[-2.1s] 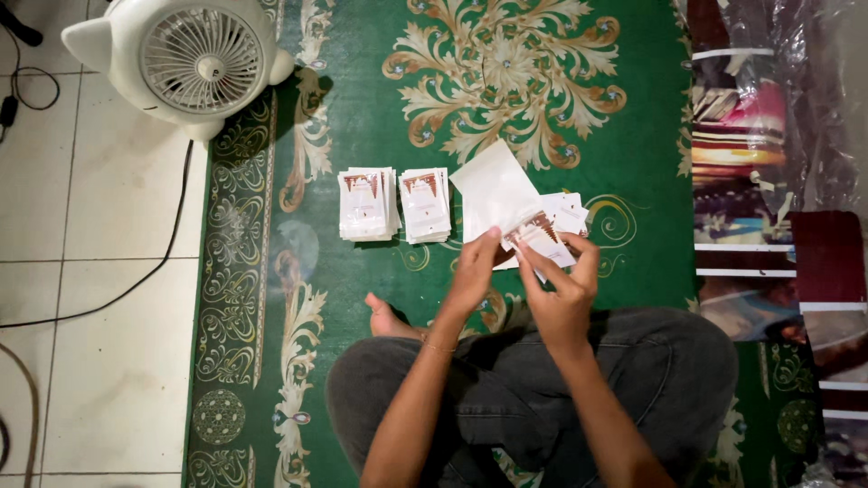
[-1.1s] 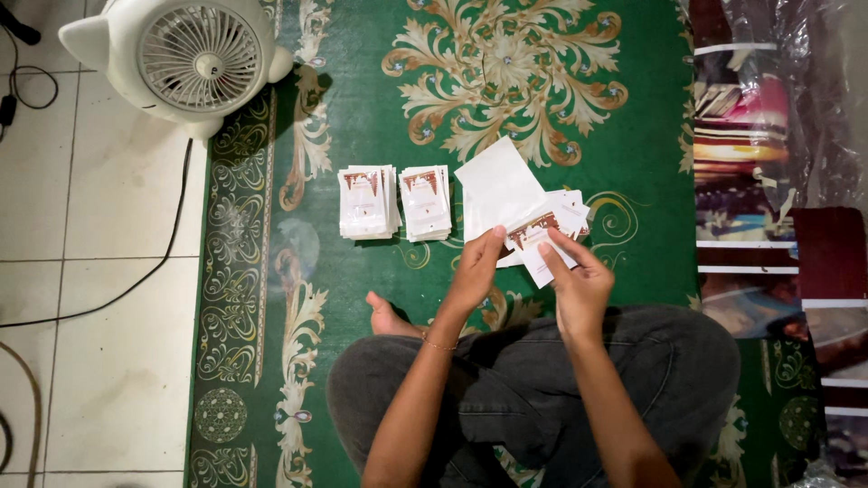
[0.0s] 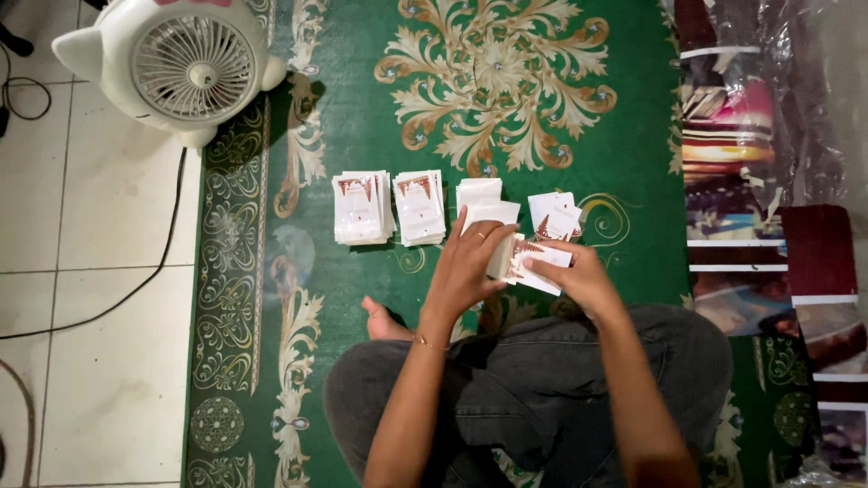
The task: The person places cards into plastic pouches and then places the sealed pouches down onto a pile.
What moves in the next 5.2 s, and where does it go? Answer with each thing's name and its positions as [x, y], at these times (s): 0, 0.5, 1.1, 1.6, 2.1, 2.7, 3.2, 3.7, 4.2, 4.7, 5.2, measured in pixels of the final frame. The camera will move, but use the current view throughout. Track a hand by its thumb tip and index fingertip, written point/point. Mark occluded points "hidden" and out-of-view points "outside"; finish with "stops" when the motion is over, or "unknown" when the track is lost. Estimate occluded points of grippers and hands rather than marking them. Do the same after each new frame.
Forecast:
white plastic pouch: [500, 255] [500, 259] [499, 261] [497, 262] [500, 265] [501, 266] [500, 266] [504, 272] [506, 272] [513, 275] [520, 250]
left hand: [500, 288]/[517, 224] [515, 288]/[519, 231] [516, 285]/[519, 235] [508, 287]/[515, 236] [513, 291]/[521, 238] [517, 296]/[523, 240] [518, 293]/[525, 240] [518, 309]/[527, 250] [518, 307]/[527, 240] [521, 315]/[528, 246] [488, 237]/[458, 193]
right hand: [526, 264]/[532, 243] [523, 264]/[534, 248] [535, 261]/[541, 250] [528, 271]/[562, 229] [541, 285]/[536, 278] [540, 281]/[533, 275] [535, 283]/[528, 276] [532, 290]/[521, 282] [553, 266]/[560, 262] [527, 270]/[534, 268] [540, 258]/[551, 241]

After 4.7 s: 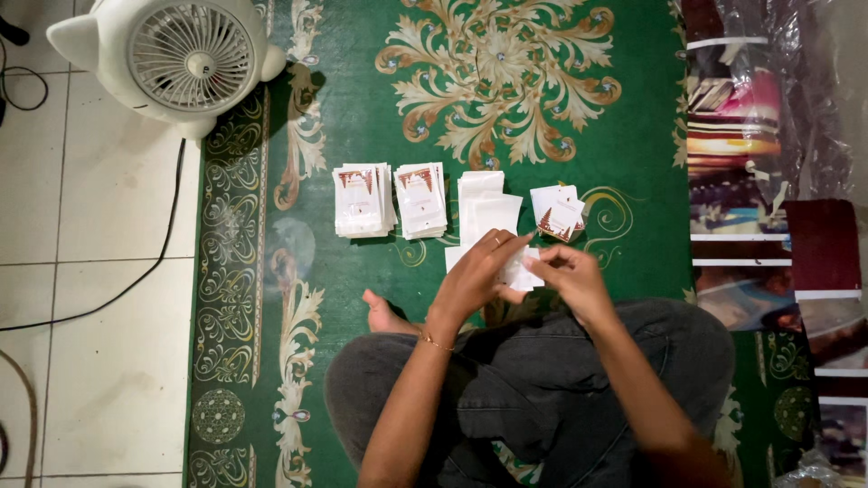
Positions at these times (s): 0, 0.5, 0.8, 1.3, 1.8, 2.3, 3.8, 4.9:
white card with brown print: [526, 268] [534, 248] [532, 250] [528, 253] [529, 253] [519, 271] [428, 206] [428, 206]
white plastic pouch: [514, 270] [522, 244] [525, 247] [533, 256] [534, 256] [521, 272] [425, 200] [425, 200]
left hand: [522, 310]/[530, 240] [489, 230]/[460, 186] [486, 237]/[485, 218] [499, 250]/[500, 232] [502, 251]/[503, 233] [500, 264]/[500, 246] [387, 213]/[384, 200] [396, 213]/[397, 200]
right hand: [528, 265]/[535, 262] [542, 253]/[553, 235] [544, 260]/[548, 244] [536, 262]/[545, 245] [544, 264]/[548, 250] [542, 279]/[546, 270] [491, 216]/[497, 215] [492, 278]/[498, 274]

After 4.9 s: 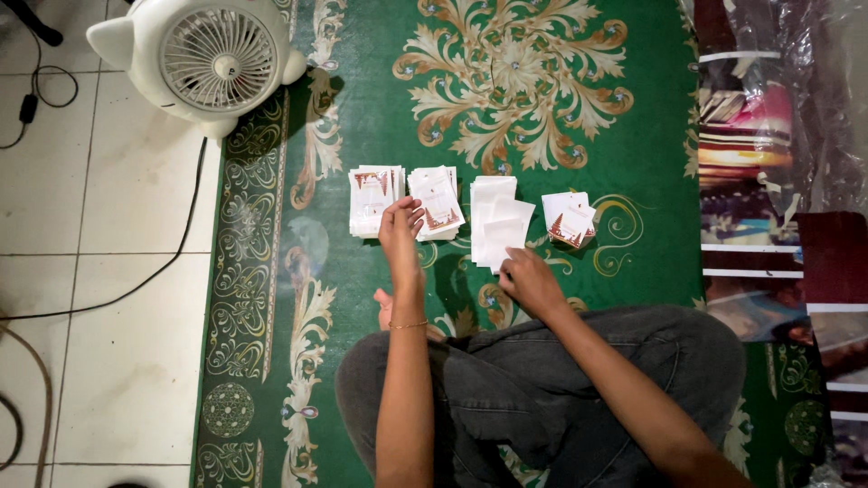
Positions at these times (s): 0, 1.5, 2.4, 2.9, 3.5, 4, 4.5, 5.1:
white plastic pouch: [505, 244] [517, 237] [525, 247] [525, 241] [520, 244] [510, 245] [506, 241] [514, 243]
left hand: [408, 212]/[409, 200] [526, 250]/[519, 256] [531, 255]/[516, 263] [530, 250]/[520, 260] [521, 252]/[513, 255] [512, 247]/[506, 248] stops
right hand: [499, 280]/[505, 276] [524, 240]/[526, 231] [529, 248]/[532, 246] [528, 245]/[530, 244] [524, 246]/[534, 262] [511, 242]/[519, 256] [514, 243]/[516, 256] [520, 243]/[513, 237]

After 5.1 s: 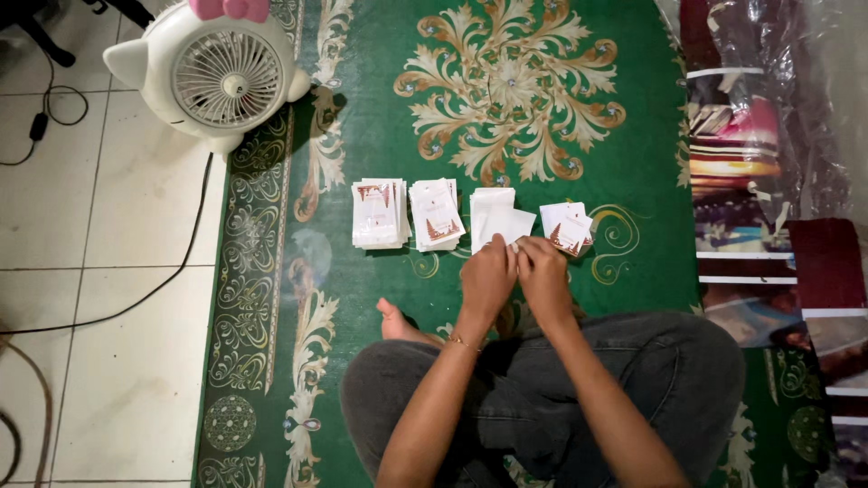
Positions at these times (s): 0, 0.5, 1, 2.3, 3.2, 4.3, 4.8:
white plastic pouch: [514, 251] [526, 267] [514, 268] [501, 230] [467, 216] [448, 214] [468, 222]
white card with brown print: hidden hidden [574, 231] [574, 231] [572, 232] [558, 248] [532, 263]
left hand: [509, 250]/[502, 258] [526, 293]/[541, 231] [537, 294]/[533, 257] [534, 288]/[537, 212] [507, 253]/[493, 200] [456, 253]/[482, 200] [485, 277]/[513, 212]
right hand: [521, 251]/[513, 245] [534, 270]/[530, 261] [543, 285]/[526, 271] [555, 262]/[520, 230] [596, 238]/[600, 231] [571, 262]/[578, 215] [545, 271]/[542, 243]

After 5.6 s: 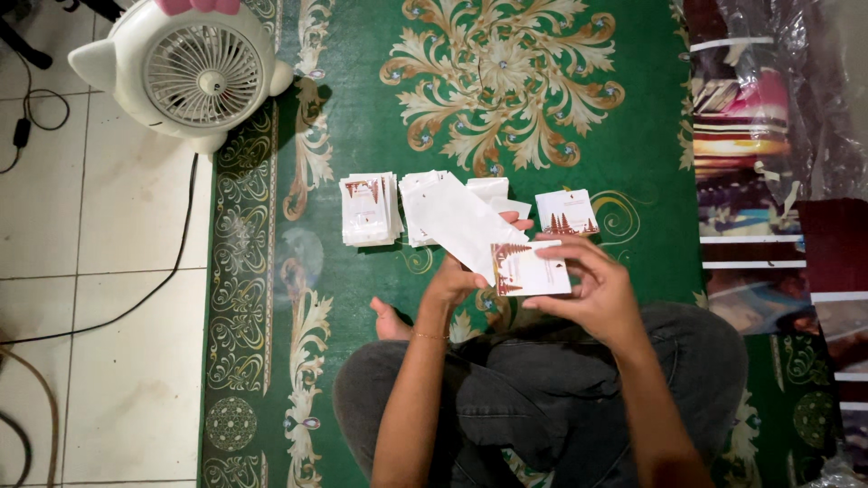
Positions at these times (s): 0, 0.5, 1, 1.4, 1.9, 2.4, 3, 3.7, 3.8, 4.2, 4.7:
white plastic pouch: [461, 224] [470, 227] [463, 227] [461, 227] [463, 231] [463, 233] [466, 235] [473, 233] [469, 234] [489, 236] [519, 234]
white card with brown print: [530, 268] [527, 277] [535, 268] [540, 264] [534, 265] [531, 270] [524, 272] [523, 264] [519, 260] [507, 250] [534, 249]
left hand: [490, 291]/[515, 211] [489, 289]/[517, 213] [485, 290]/[516, 212] [493, 290]/[515, 210] [503, 296]/[516, 212] [506, 293]/[514, 215] [502, 299]/[521, 221] [506, 298]/[527, 221] [507, 296]/[521, 213] [533, 303]/[536, 225] [487, 233]/[482, 213]
right hand: [529, 304]/[541, 253] [523, 305]/[523, 277] [526, 298]/[519, 282] [532, 292]/[521, 280] [524, 290]/[519, 279] [524, 288]/[523, 279] [521, 292]/[518, 284] [511, 291]/[518, 275] [546, 277]/[547, 253] [536, 263]/[543, 249] [534, 262]/[536, 249]

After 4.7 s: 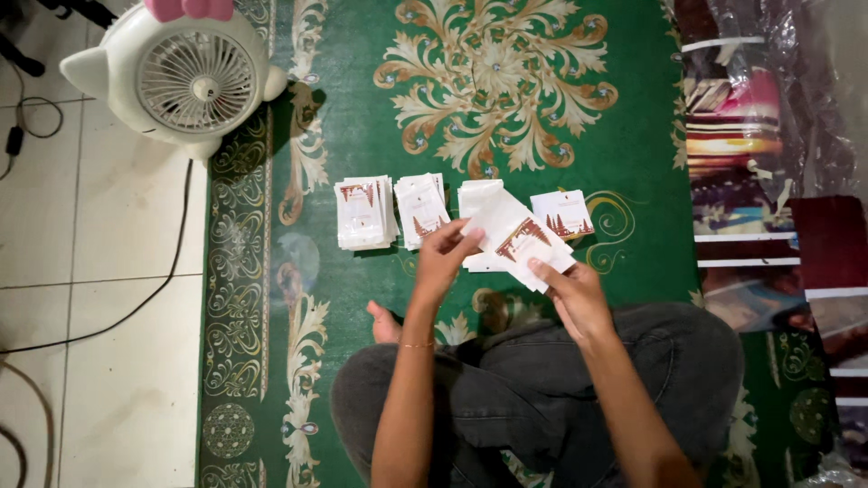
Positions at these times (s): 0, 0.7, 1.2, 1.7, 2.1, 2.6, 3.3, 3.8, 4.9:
white plastic pouch: [515, 237] [524, 253] [536, 263] [542, 284] [527, 264] [469, 224] [424, 207] [424, 211] [415, 213]
white card with brown print: [530, 252] [536, 260] [532, 260] [538, 283] [524, 262] [467, 219] [423, 205] [424, 209] [414, 210]
white plastic pouch: [501, 219] [501, 219] [501, 219] [501, 219] [501, 219] [501, 219] [501, 219] [501, 219] [517, 299]
left hand: [483, 236]/[478, 217] [497, 250]/[489, 232] [510, 263]/[504, 245] [515, 284]/[515, 273] [516, 264]/[508, 250] [416, 222]/[421, 211] [412, 224]/[401, 207] [406, 214]/[405, 203] [453, 279]/[452, 274]
right hand: [530, 265]/[532, 252] [537, 272]/[544, 257] [534, 274]/[544, 255] [539, 297]/[549, 277] [552, 270]/[559, 264] [482, 231]/[494, 226] [431, 223]/[446, 205] [437, 242]/[456, 206] [511, 254]/[527, 246]

